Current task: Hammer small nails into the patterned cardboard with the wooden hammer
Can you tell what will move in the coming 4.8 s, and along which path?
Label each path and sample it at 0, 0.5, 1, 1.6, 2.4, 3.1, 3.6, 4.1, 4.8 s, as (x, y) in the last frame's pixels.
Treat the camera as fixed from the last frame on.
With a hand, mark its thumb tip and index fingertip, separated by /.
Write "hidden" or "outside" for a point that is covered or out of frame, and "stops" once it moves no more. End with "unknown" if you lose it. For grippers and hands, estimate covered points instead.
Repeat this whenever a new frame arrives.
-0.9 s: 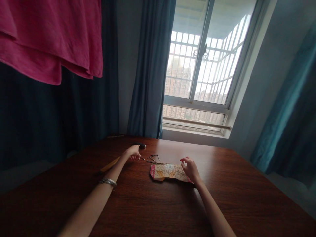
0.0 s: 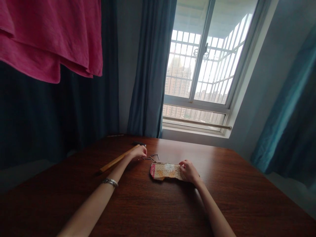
wooden-handled hammer: (121, 157) (121, 157) (121, 157) (121, 157) (121, 157) (121, 157) (121, 157) (121, 157) (129, 154)
small metal nail: hidden hidden hidden (137, 156) (168, 159) (169, 162) stops
left hand: (145, 156)/(145, 157) (141, 159)/(139, 157) (137, 160)/(139, 154) (134, 159)/(138, 151) (169, 161)/(168, 161) (169, 163)/(169, 164) (170, 164)/(169, 165) stops
right hand: (181, 166)/(179, 165) (182, 165)/(180, 165) (184, 165)/(182, 164) (185, 166)/(183, 166) (185, 166)/(182, 166) (185, 166)/(183, 167) (186, 166)/(183, 165) (124, 164)/(119, 158) (116, 167)/(122, 159)

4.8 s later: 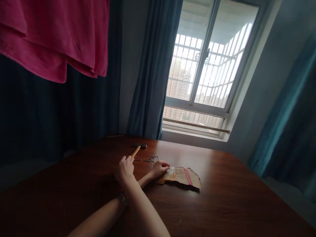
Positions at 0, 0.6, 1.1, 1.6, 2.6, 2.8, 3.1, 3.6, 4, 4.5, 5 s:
wooden-handled hammer: (132, 156) (140, 154) (181, 163) (185, 178) (187, 180) stops
right hand: (117, 168)/(123, 161) (137, 162)/(139, 159) (182, 170)/(180, 169) (188, 187)/(188, 187) stops

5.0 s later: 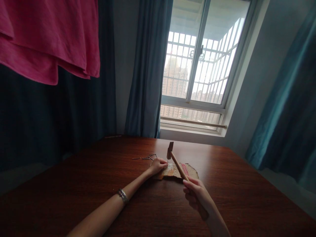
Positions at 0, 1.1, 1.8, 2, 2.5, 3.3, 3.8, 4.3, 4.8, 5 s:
wooden-handled hammer: (182, 172) (206, 180) (206, 180) (205, 181) (207, 182) stops
small metal nail: (135, 159) (135, 159) (135, 159) (135, 159) (137, 158) (139, 157) (137, 158) (151, 151) (175, 155) (177, 157)
left hand: (168, 165)/(167, 169) (167, 165)/(168, 166) (166, 164)/(167, 165) (166, 164)/(167, 165) (143, 154)/(141, 157) (142, 159)/(138, 158) (137, 160)/(136, 159) (151, 152)/(149, 153) (174, 160)/(173, 161) (175, 162)/(175, 164)
right hand: (184, 180)/(184, 182) (208, 188)/(206, 182) (208, 191)/(208, 187) (206, 188)/(207, 182) (185, 161)/(185, 159) (183, 165)/(182, 165) (183, 167)/(181, 167) (180, 164)/(177, 163) (178, 160)/(176, 160) (178, 160)/(176, 160)

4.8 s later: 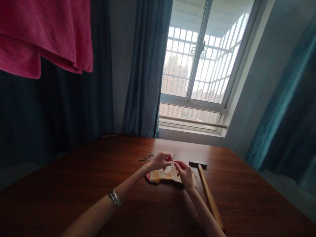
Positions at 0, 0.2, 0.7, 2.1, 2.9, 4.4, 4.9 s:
wooden-handled hammer: (208, 190) (208, 190) (208, 190) (208, 190) (208, 190) (184, 181) (182, 182)
small metal nail: (173, 158) (175, 160) (175, 161) (167, 165) stops
right hand: (176, 163)/(174, 163) (177, 163)/(174, 163) (177, 163)/(175, 164) (169, 167)/(167, 167) (194, 172)/(193, 169) (189, 191)/(189, 197) (187, 193)/(186, 199)

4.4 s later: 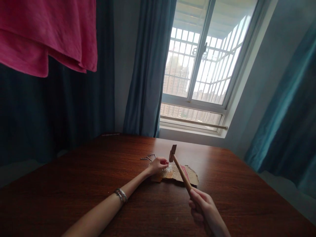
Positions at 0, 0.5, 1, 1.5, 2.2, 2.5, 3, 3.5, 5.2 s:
wooden-handled hammer: (185, 180) (184, 180) (182, 180) (182, 181) (193, 179) (213, 187) (213, 189) (214, 190) (214, 193)
left hand: (169, 166)/(168, 166) (168, 166)/(167, 166) (168, 166)/(167, 167) (168, 166)/(167, 167) (167, 166)/(167, 166) (167, 167)/(167, 166) (168, 167)/(167, 166) (167, 167)/(167, 166) (140, 161)/(139, 160)
right hand: (191, 189)/(190, 195) (189, 190)/(188, 197) (189, 189)/(185, 193) (188, 190)/(184, 194) (197, 193)/(194, 187) (215, 198)/(216, 192) (217, 201)/(218, 194) (219, 202)/(218, 197) unknown

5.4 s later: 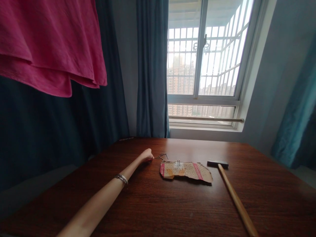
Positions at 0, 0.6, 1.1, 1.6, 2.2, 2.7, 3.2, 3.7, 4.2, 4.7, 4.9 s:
wooden-handled hammer: (232, 191) (232, 191) (232, 191) (232, 191) (232, 191) (232, 191) (232, 191) (232, 191) (229, 188) (219, 174) (208, 175)
small metal nail: (154, 159) (171, 148) (178, 147) (180, 150) (179, 160) (178, 161) stops
left hand: (153, 160)/(151, 159) (171, 146)/(171, 148) (178, 146)/(178, 148) (180, 148)/(181, 150) (175, 160)/(179, 156) (176, 160)/(180, 157) (181, 161)/(180, 159) (180, 161)/(181, 161) stops

